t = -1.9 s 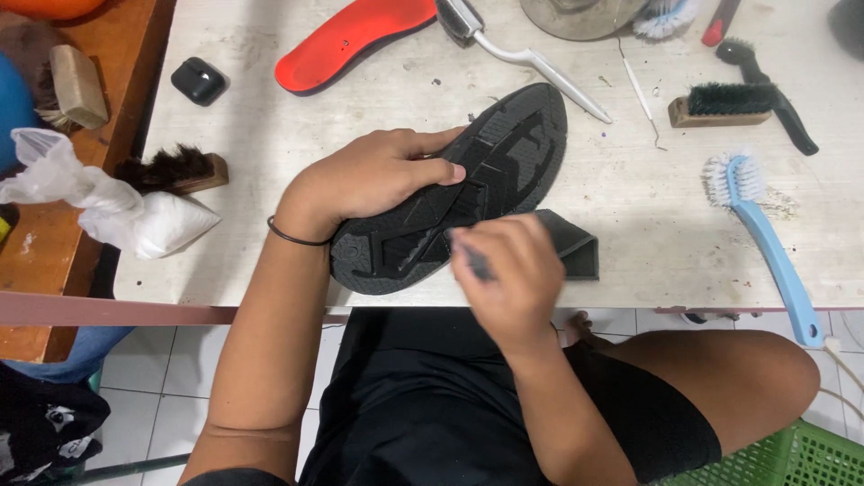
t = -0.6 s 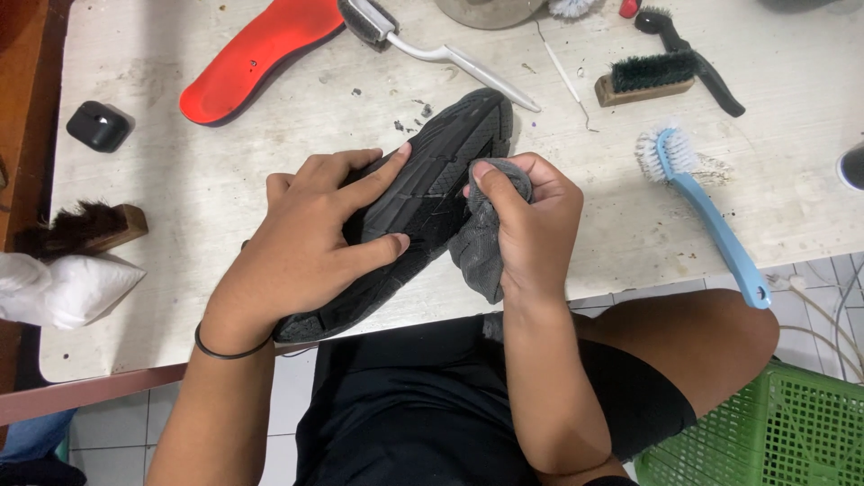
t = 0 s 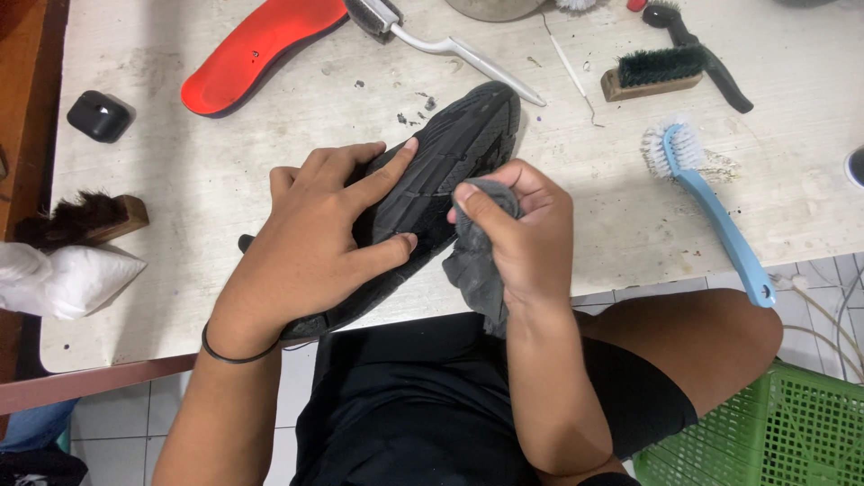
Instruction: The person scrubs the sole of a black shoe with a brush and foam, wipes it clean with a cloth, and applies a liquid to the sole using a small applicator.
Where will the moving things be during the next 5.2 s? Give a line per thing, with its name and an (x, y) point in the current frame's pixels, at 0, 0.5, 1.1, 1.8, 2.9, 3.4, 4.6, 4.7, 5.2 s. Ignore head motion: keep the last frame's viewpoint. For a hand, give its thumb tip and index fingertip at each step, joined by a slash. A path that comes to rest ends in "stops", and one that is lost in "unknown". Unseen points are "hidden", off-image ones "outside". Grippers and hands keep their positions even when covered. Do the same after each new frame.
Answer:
dark grey cloth: (478, 257) (479, 277) (476, 265) (473, 274) (479, 257) (480, 259) (547, 250) (541, 250) (485, 246)
left hand: (414, 243)/(420, 145) (404, 232)/(417, 145) (409, 239)/(425, 148) (415, 248)/(424, 149) (410, 232)/(430, 147) (414, 234)/(433, 145) (416, 205)/(432, 150) (413, 203)/(431, 149) (407, 203)/(424, 150)
right hand: (457, 186)/(469, 199) (452, 214)/(467, 222) (468, 200)/(480, 213) (443, 219)/(453, 232) (474, 209)/(455, 208) (465, 207)/(459, 209) (434, 233)/(444, 237) (426, 248)/(434, 255) (401, 279)/(427, 217)

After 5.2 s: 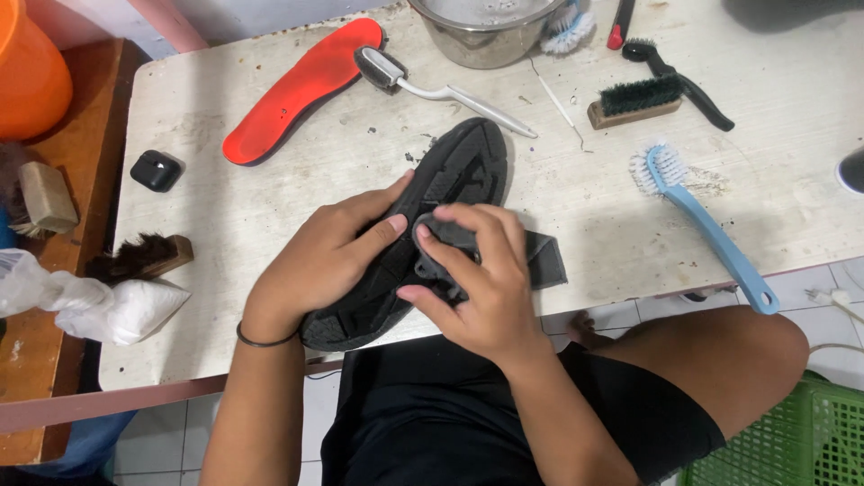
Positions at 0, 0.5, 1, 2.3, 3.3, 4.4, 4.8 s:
black shoe: (408, 236) (409, 239) (414, 237) (421, 236) (420, 236) (421, 244) (425, 244)
dark grey cloth: (473, 254) (469, 269) (587, 226) (571, 238) stops
left hand: (403, 220)/(419, 175) (398, 222)/(413, 175) (405, 221)/(417, 173) (420, 236)/(424, 177) (419, 234)/(425, 178) (427, 281)/(426, 187) (433, 286)/(437, 186)
right hand: (400, 287)/(420, 230) (525, 260)/(532, 254) (647, 228)/(668, 237) (472, 226)/(469, 234) (441, 233)/(447, 256) (472, 220)/(468, 229) (463, 237)/(468, 246)

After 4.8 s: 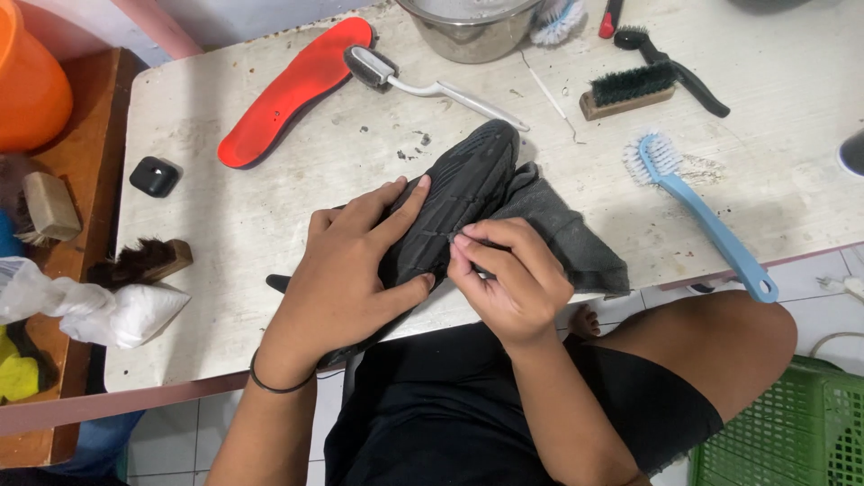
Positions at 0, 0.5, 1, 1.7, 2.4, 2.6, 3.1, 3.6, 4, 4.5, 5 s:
black shoe: (420, 239) (426, 238) (423, 239) (420, 242) (383, 238) (393, 209) (304, 137) (363, 137) (384, 142) (361, 159) (428, 129)
dark grey cloth: (564, 232) (562, 229) (548, 219) (565, 231) (528, 226) (523, 231) (501, 213) (514, 214) (505, 199) (493, 229) (497, 209)
left hand: (430, 281)/(430, 182) (436, 286)/(435, 184) (433, 283)/(430, 182) (459, 287)/(442, 195) (414, 204)/(378, 128) (417, 202)/(400, 99) (205, 141)/(253, 59) (273, 103)/(346, 64) (296, 117)/(355, 75) (253, 136)/(318, 95) (339, 92)/(419, 23)
right hand: (457, 230)/(461, 240) (453, 237)/(458, 246) (527, 221)/(528, 223) (454, 249)/(459, 260) (534, 198)/(536, 201) (538, 202)/(541, 201) (519, 186)/(521, 185) (526, 196)/(520, 191) (511, 170)/(519, 148) (463, 127)/(471, 130) (451, 100)/(457, 103)

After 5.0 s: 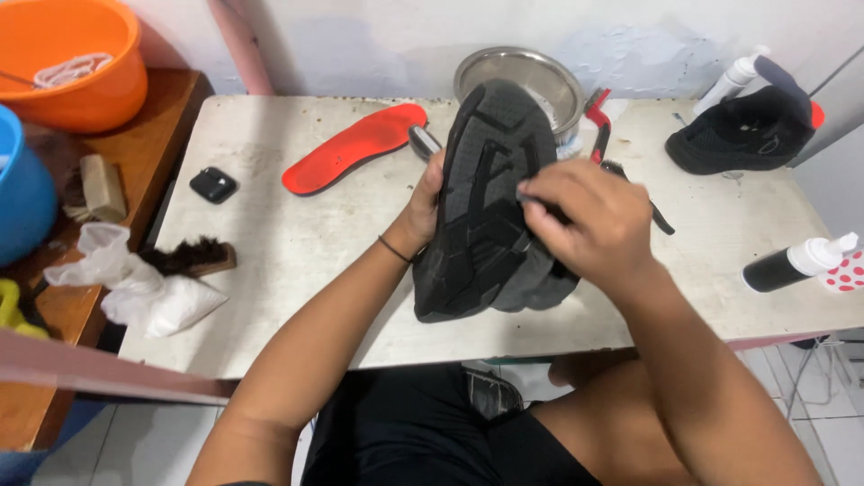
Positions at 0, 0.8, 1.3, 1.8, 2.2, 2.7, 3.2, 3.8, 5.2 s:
black shoe: (483, 203) (504, 189) (466, 181) (489, 186) (486, 190) (484, 190) (477, 190) (493, 193) (486, 194)
dark grey cloth: (543, 270) (539, 238) (537, 268) (532, 266) (534, 264) (529, 267) (526, 280) (529, 270) (524, 276)
left hand: (428, 163)/(489, 129) (455, 191)/(500, 156) (392, 136)/(468, 125) (450, 153)/(481, 149) (468, 160)/(486, 143) (462, 154)/(482, 133) (436, 142)/(468, 142) (437, 159)/(484, 155) (449, 158)/(472, 166)
right hand: (521, 187)/(525, 191) (524, 193)/(529, 201) (511, 210)/(515, 208) (506, 215)/(513, 220) (512, 206)/(518, 211) (508, 207)/(509, 214) (499, 222)/(495, 228) (504, 222)/(507, 227) (493, 234)/(497, 237)

